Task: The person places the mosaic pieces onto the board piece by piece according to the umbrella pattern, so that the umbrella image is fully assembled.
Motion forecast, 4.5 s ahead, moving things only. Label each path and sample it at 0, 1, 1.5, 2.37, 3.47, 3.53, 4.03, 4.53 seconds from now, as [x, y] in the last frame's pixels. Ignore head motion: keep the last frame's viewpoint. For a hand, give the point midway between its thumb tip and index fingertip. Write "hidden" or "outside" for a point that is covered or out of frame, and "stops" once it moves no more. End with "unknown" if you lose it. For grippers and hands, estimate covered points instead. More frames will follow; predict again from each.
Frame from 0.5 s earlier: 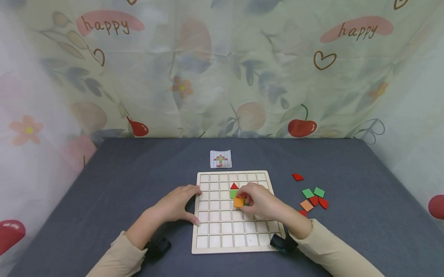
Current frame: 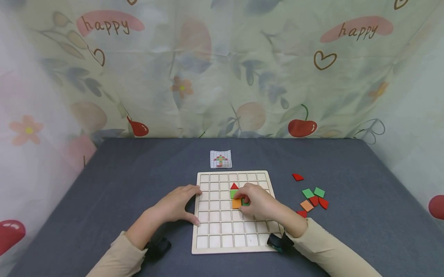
green square tile: [308, 193] [308, 193] [308, 193] [308, 193] [293, 180] [290, 180] [271, 184] [248, 194]
right hand: [237, 202] [255, 190] [284, 174] [297, 181] [286, 179] [284, 179] [266, 184] [246, 193]

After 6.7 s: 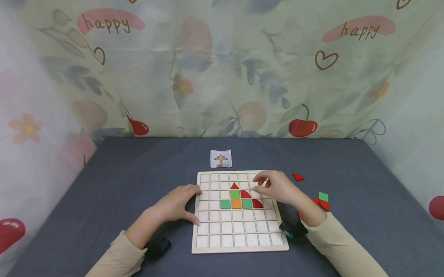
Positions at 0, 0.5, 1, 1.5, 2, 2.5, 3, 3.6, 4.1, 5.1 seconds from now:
red quarter-circle tile: [298, 177] [298, 177] [298, 176] [298, 177] [292, 173] [278, 177] [265, 182] [242, 188] [229, 191] [225, 194]
right hand: [253, 185] [281, 173] [292, 175] [293, 177] [287, 174] [274, 177] [260, 183] [238, 189] [226, 191] [225, 192]

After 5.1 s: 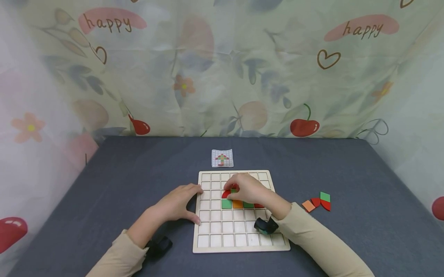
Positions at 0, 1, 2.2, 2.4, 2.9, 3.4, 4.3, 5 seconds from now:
red quarter-circle tile: [316, 202] [316, 202] [314, 200] [313, 199] [304, 187] [290, 184] [252, 189] [223, 199]
right hand: [226, 192] [287, 186] [308, 199] [307, 198] [298, 187] [283, 186] [251, 184] [224, 194]

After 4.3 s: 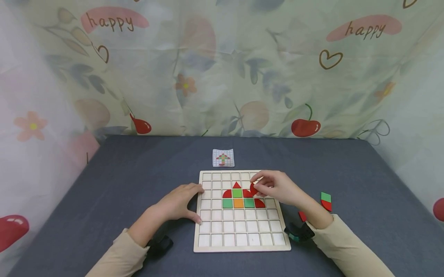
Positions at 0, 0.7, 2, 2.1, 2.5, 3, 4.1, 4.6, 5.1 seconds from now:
red quarter-circle tile: [253, 189] [224, 198] [217, 204] stops
green square tile: [326, 198] [326, 198] [326, 198] [326, 198] [326, 198] [326, 198] [326, 197] [324, 196] [316, 190]
right hand: [252, 184] [225, 193] [223, 195] [228, 192] [258, 183] [292, 187] [323, 196] [321, 197] [314, 191]

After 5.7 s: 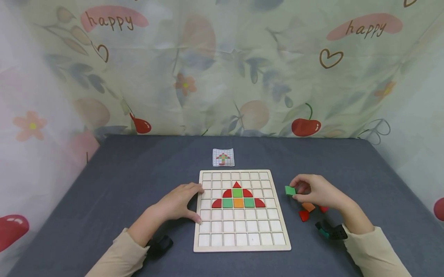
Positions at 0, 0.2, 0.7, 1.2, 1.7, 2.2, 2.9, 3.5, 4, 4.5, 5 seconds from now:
green square tile: [291, 191] [284, 193] [268, 197] [254, 204] [244, 211] [240, 213] stops
salmon square tile: [309, 207] [309, 207] [309, 207] [309, 207] [309, 207] [309, 207] [309, 207] [309, 207] [309, 207] [308, 205] [296, 195]
right hand: [290, 191] [283, 193] [268, 197] [255, 204] [245, 209] [241, 211] [256, 200] [297, 199] [304, 202] [305, 203] [294, 196]

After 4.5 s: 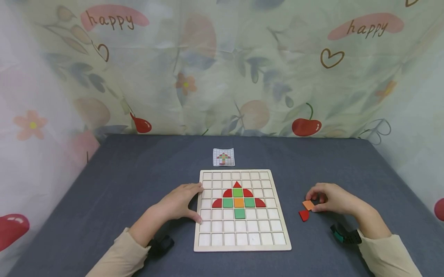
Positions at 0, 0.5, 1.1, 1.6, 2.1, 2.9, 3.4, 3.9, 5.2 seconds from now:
salmon square tile: [309, 205] [296, 195] [273, 196] [261, 203] [254, 214] [242, 225] stops
right hand: [305, 203] [294, 196] [273, 195] [262, 203] [254, 213] [242, 223] [242, 223] [265, 204] [298, 213]

